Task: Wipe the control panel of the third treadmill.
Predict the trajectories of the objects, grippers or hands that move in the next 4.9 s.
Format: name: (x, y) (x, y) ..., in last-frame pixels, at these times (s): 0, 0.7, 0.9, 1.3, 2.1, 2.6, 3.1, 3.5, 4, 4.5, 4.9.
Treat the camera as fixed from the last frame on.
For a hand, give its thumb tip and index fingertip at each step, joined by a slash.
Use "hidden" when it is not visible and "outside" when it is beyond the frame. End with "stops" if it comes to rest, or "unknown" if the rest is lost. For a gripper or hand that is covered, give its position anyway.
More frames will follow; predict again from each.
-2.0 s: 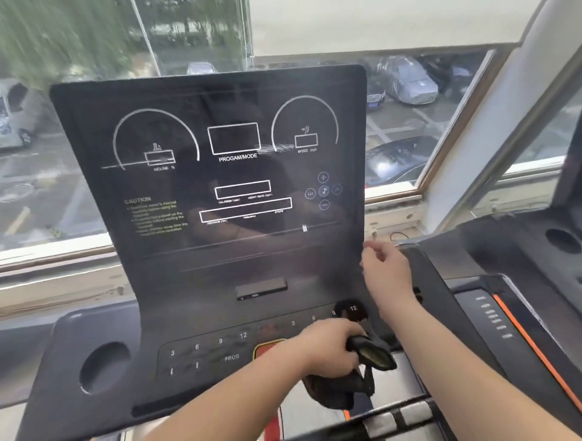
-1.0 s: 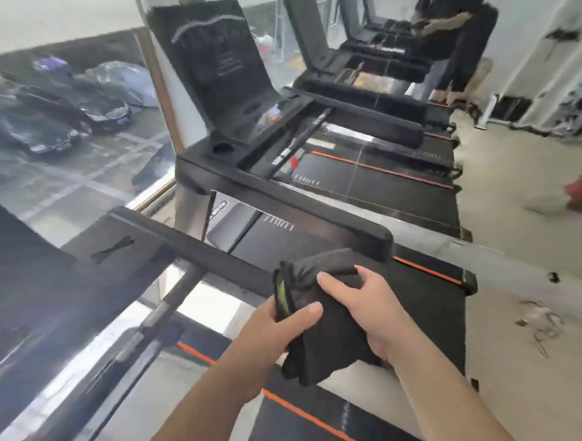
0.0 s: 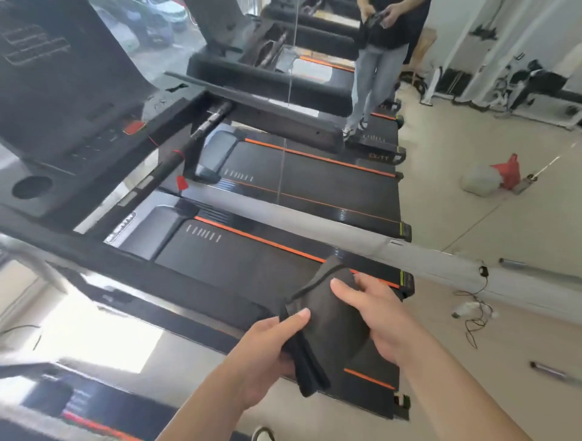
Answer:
dark gray cleaning rag: (326, 326) (277, 188) (261, 151) (199, 70) outside outside (84, 33) outside outside (5, 5) (7, 44)
left hand: (309, 314)/(322, 322) (277, 169)/(276, 172) (260, 140)/(260, 137) (196, 65)/(192, 49) outside outside outside outside outside outside outside
right hand: (330, 281)/(329, 287) (281, 155)/(285, 162) (250, 125)/(252, 140) (179, 57)/(182, 79) outside outside (104, 54)/(72, 31) (71, 10)/outside outside (41, 27)/outside (44, 67)/outside

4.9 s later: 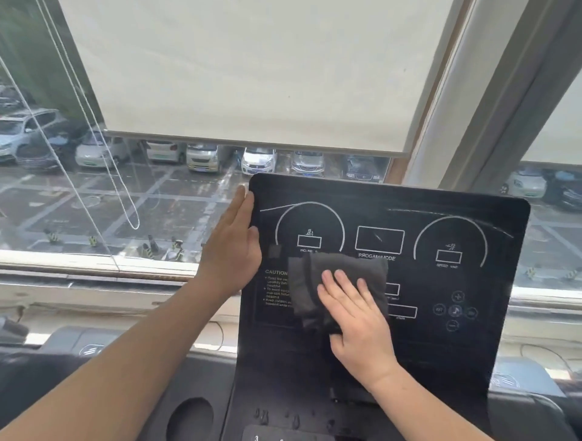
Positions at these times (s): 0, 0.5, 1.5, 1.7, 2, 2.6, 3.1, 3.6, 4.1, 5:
dark gray cleaning rag: (336, 291) (302, 214) (266, 304) (297, 230) (276, 328) (281, 305) (275, 257) (286, 248) (313, 289) (370, 308)
left hand: (252, 226)/(248, 190) (227, 262)/(237, 235) (207, 301)/(209, 263) (223, 301)/(227, 270) (220, 311)/(228, 283) (238, 323)/(246, 291) (269, 318)/(270, 281) (277, 282)/(304, 243) (293, 296)/(324, 289) (345, 340)/(368, 309)
right hand: (344, 332)/(321, 283) (290, 256)/(285, 211) (287, 330)/(257, 313) (303, 266)/(284, 228) (293, 363)/(265, 348) (293, 351)/(261, 332) (291, 310)/(262, 266) (356, 188)/(349, 180) (375, 200)/(372, 185) (510, 289)/(497, 275)

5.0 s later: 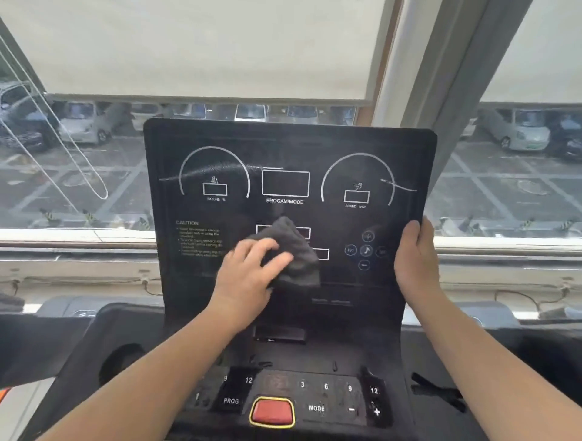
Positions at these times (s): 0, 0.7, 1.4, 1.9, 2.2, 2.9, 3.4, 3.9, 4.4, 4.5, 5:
dark gray cleaning rag: (286, 253) (295, 296) (249, 295) (387, 303) (375, 184) (393, 247) (388, 195) (344, 312) (199, 301) (175, 314) (189, 342)
left hand: (261, 284)/(282, 253) (276, 322)/(287, 296) (228, 311)/(238, 288) (364, 310)/(376, 292) (357, 180)/(365, 180) (374, 279)/(404, 259) (376, 229)/(398, 203) (326, 325)/(347, 311) (189, 315)/(204, 286) (164, 335)/(177, 307) (195, 362)/(191, 334)
right hand: (415, 225)/(411, 213) (416, 259)/(406, 257) (415, 264)/(406, 270) (409, 265)/(380, 277) (417, 248)/(392, 254) (420, 260)/(399, 257) (425, 294)/(404, 296) (395, 300)/(372, 309) (267, 301)/(249, 321) (260, 315)/(241, 335) (291, 352)/(271, 373)

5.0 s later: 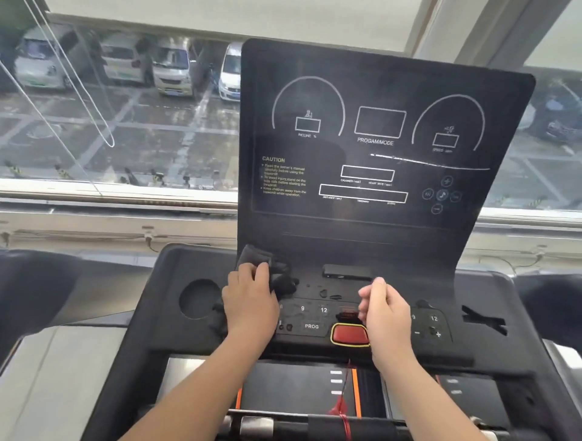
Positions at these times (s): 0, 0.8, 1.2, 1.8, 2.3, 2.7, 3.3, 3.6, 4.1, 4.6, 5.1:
dark gray cleaning rag: (264, 277) (299, 303) (264, 312) (247, 314) (239, 310) (320, 310) (310, 303) (228, 317) (228, 329) (291, 342) (382, 335)
left hand: (271, 294)/(264, 271) (293, 332)/(291, 300) (214, 310)/(209, 320) (210, 322)/(207, 324) (213, 321)/(211, 323) (216, 306)/(215, 317) (215, 310)/(217, 318) (194, 321)/(199, 313) (201, 307)/(205, 314) (279, 299)/(282, 305) (370, 304)/(375, 307)
right hand: (379, 281)/(359, 299) (317, 300)/(312, 294) (243, 341)/(273, 297) (231, 351)/(260, 309) (249, 345)/(244, 313) (334, 327)/(322, 303) (322, 317)/(321, 293) (241, 350)/(234, 321) (244, 363)/(235, 331) (294, 344)/(283, 318) (404, 354)/(377, 325)

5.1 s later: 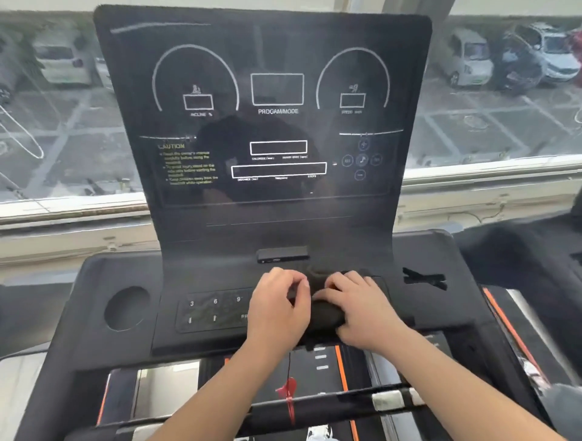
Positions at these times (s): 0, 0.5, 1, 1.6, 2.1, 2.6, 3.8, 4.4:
dark gray cleaning rag: (322, 312) (373, 279) (411, 310) (379, 271) (407, 310) (406, 323) (395, 314) (296, 257)
left hand: (300, 284)/(305, 287) (377, 310)/(358, 274) (381, 324)/(395, 297) (366, 295)/(377, 263) (386, 343)/(404, 310) (373, 340)/(400, 317) (369, 315)/(386, 309) (275, 259)/(295, 252)
right hand: (342, 328)/(317, 303) (410, 254)/(402, 246) (409, 251)/(396, 261) (405, 248)/(388, 251) (402, 250)/(388, 253) (404, 247)/(402, 271) (407, 230)/(389, 249) (330, 238)/(326, 262)

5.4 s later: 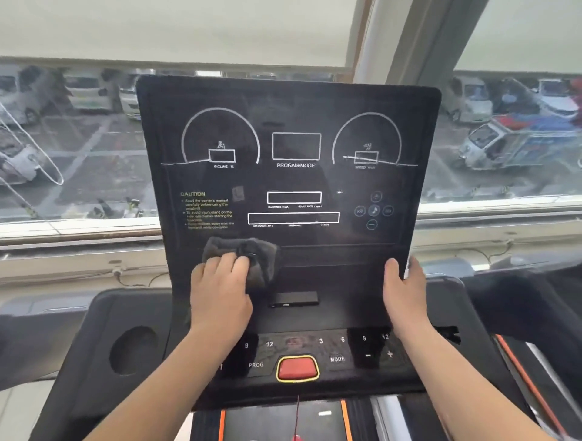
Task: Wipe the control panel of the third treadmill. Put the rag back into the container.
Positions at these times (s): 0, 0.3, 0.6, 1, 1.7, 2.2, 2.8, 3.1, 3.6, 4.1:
dark gray cleaning rag: (244, 262) (316, 265) (370, 267) (408, 217) (377, 328) (264, 353) (230, 322) (249, 344) outside outside
left hand: (233, 306)/(240, 277) (293, 290)/(306, 269) (353, 273)/(363, 269) (387, 241)/(404, 224) (356, 347)/(382, 327) (234, 374)/(262, 344) (228, 341)/(225, 323) (248, 368)/(241, 344) outside unknown
right hand: (392, 260)/(396, 255) (412, 263)/(397, 263) (427, 265)/(401, 261) (449, 271)/(421, 271) (416, 301)/(405, 299) (322, 303)/(312, 307) (309, 303)/(297, 303) (301, 322)/(290, 333) (225, 417)/(232, 430) outside

